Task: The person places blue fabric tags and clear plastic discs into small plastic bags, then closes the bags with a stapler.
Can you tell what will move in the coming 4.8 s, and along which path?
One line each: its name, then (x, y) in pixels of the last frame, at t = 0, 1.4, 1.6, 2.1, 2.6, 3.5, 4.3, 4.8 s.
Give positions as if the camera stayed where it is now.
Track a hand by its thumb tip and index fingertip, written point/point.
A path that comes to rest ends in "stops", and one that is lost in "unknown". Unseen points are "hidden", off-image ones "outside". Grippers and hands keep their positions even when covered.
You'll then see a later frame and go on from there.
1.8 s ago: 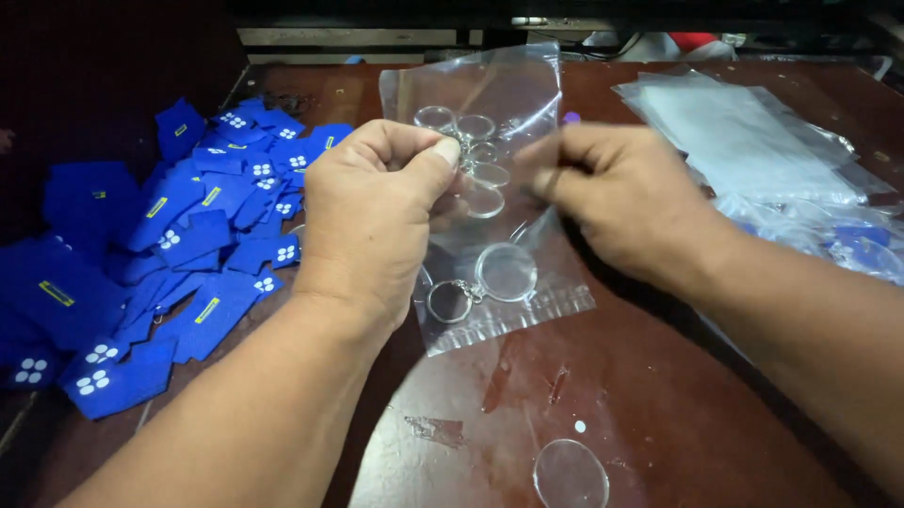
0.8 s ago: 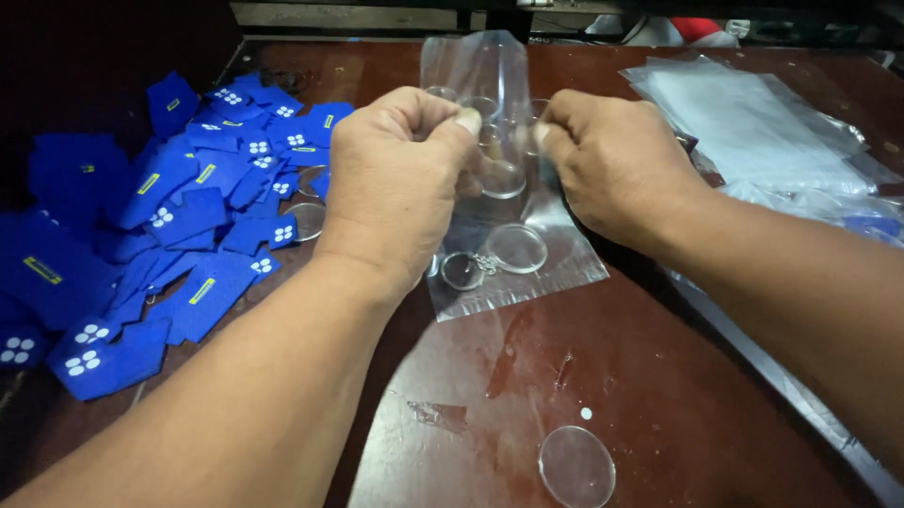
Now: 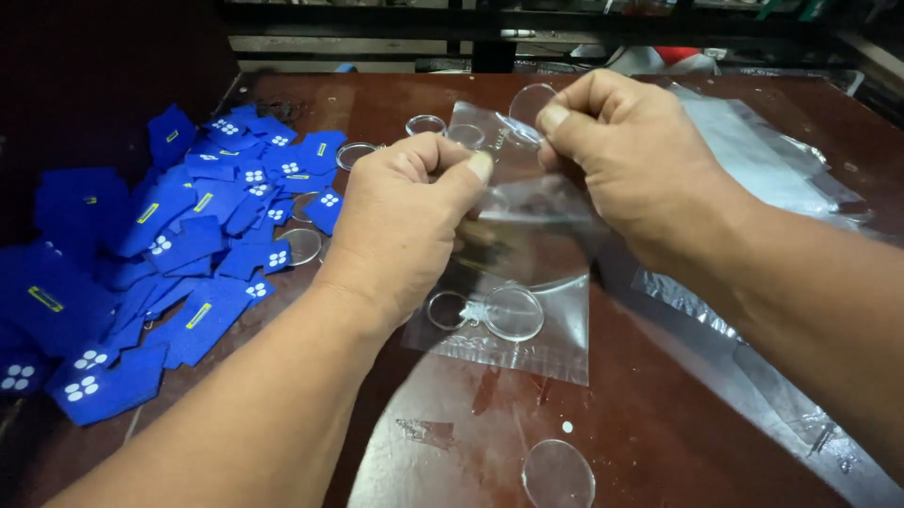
clear plastic bag containing a keychain: (511, 243) (512, 262) (516, 261) (512, 263) (510, 257) (514, 259) (520, 258) (522, 261)
clear plastic disc: (534, 109) (571, 123) (563, 94) (533, 123) (527, 114) (538, 101) (544, 95) (538, 111)
left hand: (486, 162)/(482, 190) (481, 193)/(486, 194) (476, 198)/(481, 193) (483, 194)/(486, 186) (481, 167)/(480, 182) stops
right hand: (540, 111)/(548, 134) (577, 116)/(583, 118) (557, 105)/(572, 97) (531, 118)/(538, 127) (530, 112)/(549, 115) (548, 92)/(560, 95) (546, 84)/(553, 89) (547, 100)/(556, 105)

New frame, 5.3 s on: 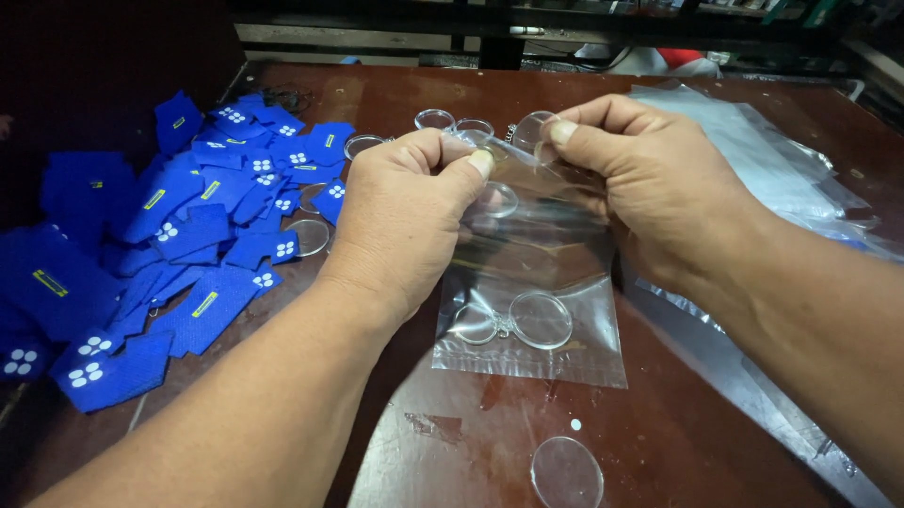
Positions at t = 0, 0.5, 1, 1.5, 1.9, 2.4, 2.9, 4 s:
clear plastic disc: (537, 138) (553, 125) (555, 124) (560, 236) (560, 236) (587, 282) (606, 243) (553, 123)
left hand: (487, 162)/(486, 187) (483, 159)/(492, 165) (478, 164)/(492, 161) (476, 162)/(490, 160) (473, 157)/(485, 161) (474, 161)/(484, 167) (473, 143)/(469, 177) (498, 140)/(500, 165)
right hand: (546, 129)/(553, 132) (555, 125)/(560, 120) (562, 115)/(564, 119) (571, 148)/(566, 133) (601, 181)/(602, 162) (567, 296)/(572, 271) (601, 237)/(599, 219) (554, 108)/(561, 111)

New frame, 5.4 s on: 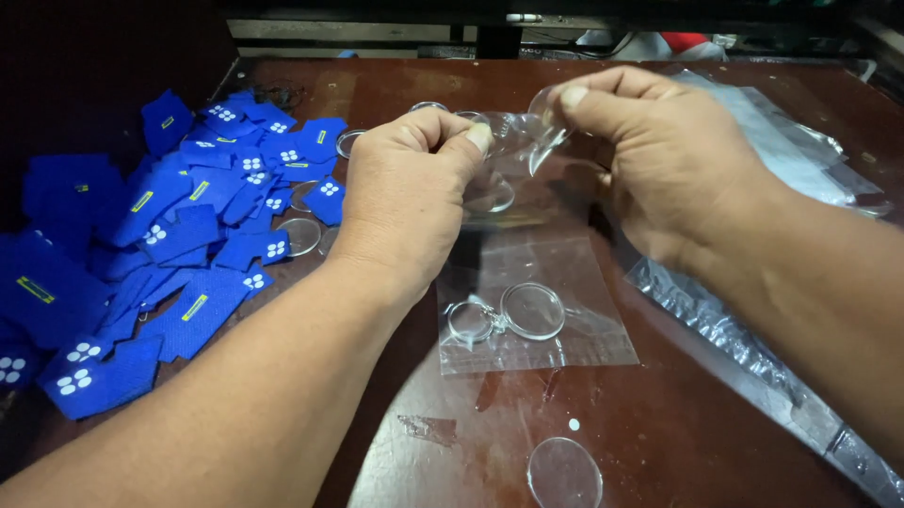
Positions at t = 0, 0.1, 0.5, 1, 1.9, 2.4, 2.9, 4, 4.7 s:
clear plastic disc: (552, 113) (552, 138) (585, 290) (587, 287) (600, 93) (568, 136) (557, 110) (542, 123) (535, 129)
right hand: (557, 94)/(562, 105) (548, 115)/(550, 113) (627, 134)/(604, 120) (576, 312)/(572, 278) (596, 85)/(621, 89) (563, 123)/(568, 128) (558, 93)/(567, 102) (545, 112)/(551, 117) (539, 113)/(549, 119)

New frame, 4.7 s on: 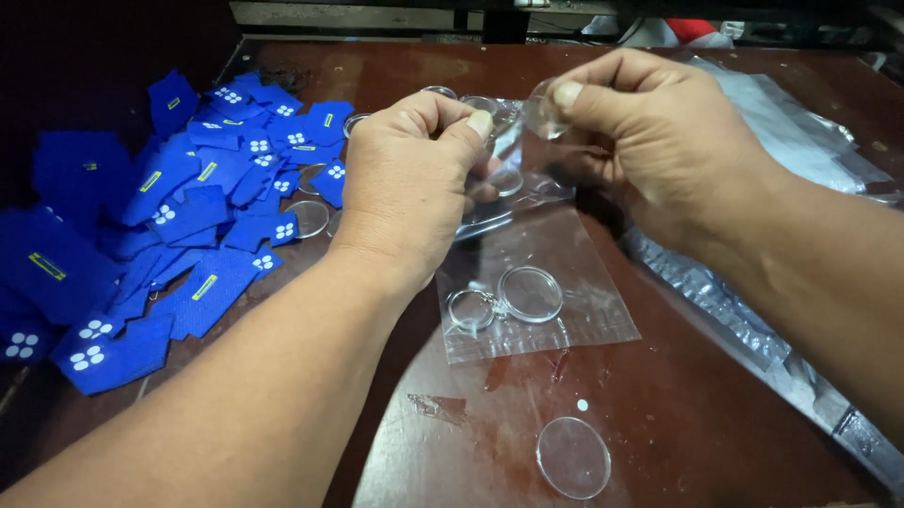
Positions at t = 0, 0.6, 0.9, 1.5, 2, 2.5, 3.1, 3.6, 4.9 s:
clear plastic bag containing a keychain: (523, 233) (523, 231) (523, 226) (530, 231) (529, 229) (527, 228) (529, 228) (529, 229) (514, 125)
clear plastic disc: (547, 110) (600, 251) (597, 240) (582, 35) (550, 66) (555, 76) (558, 57) (543, 89) (561, 199)
right hand: (550, 94)/(561, 99) (613, 207)/(596, 206) (604, 248)/(590, 231) (594, 32)/(588, 26) (549, 49)/(570, 68) (554, 62)/(568, 73) (558, 39)/(558, 56) (537, 68)/(552, 85) (591, 33)/(579, 56)

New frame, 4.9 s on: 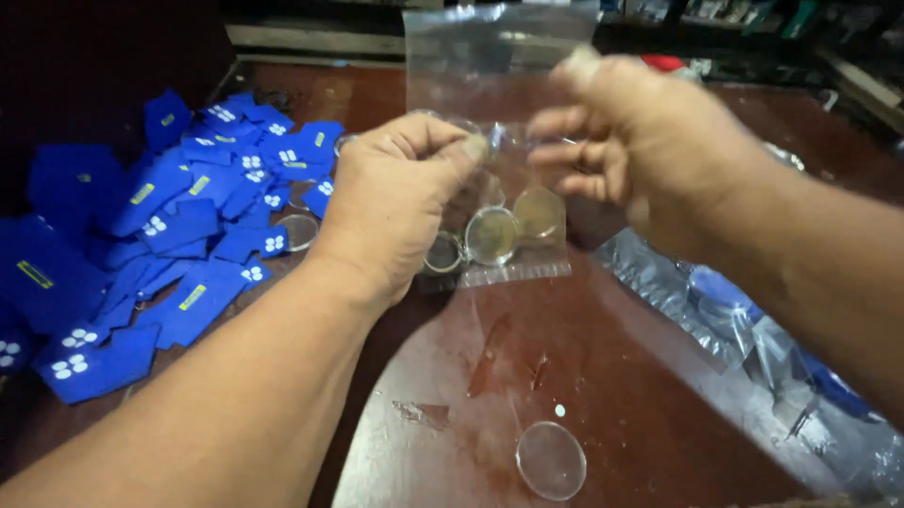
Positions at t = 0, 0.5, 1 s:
clear plastic bag containing a keychain: (494, 147) (506, 151) (497, 218)
clear plastic disc: (538, 216) (552, 199) (555, 291)
right hand: (564, 66)/(553, 85) (530, 153)/(551, 161) (537, 187)/(537, 188)

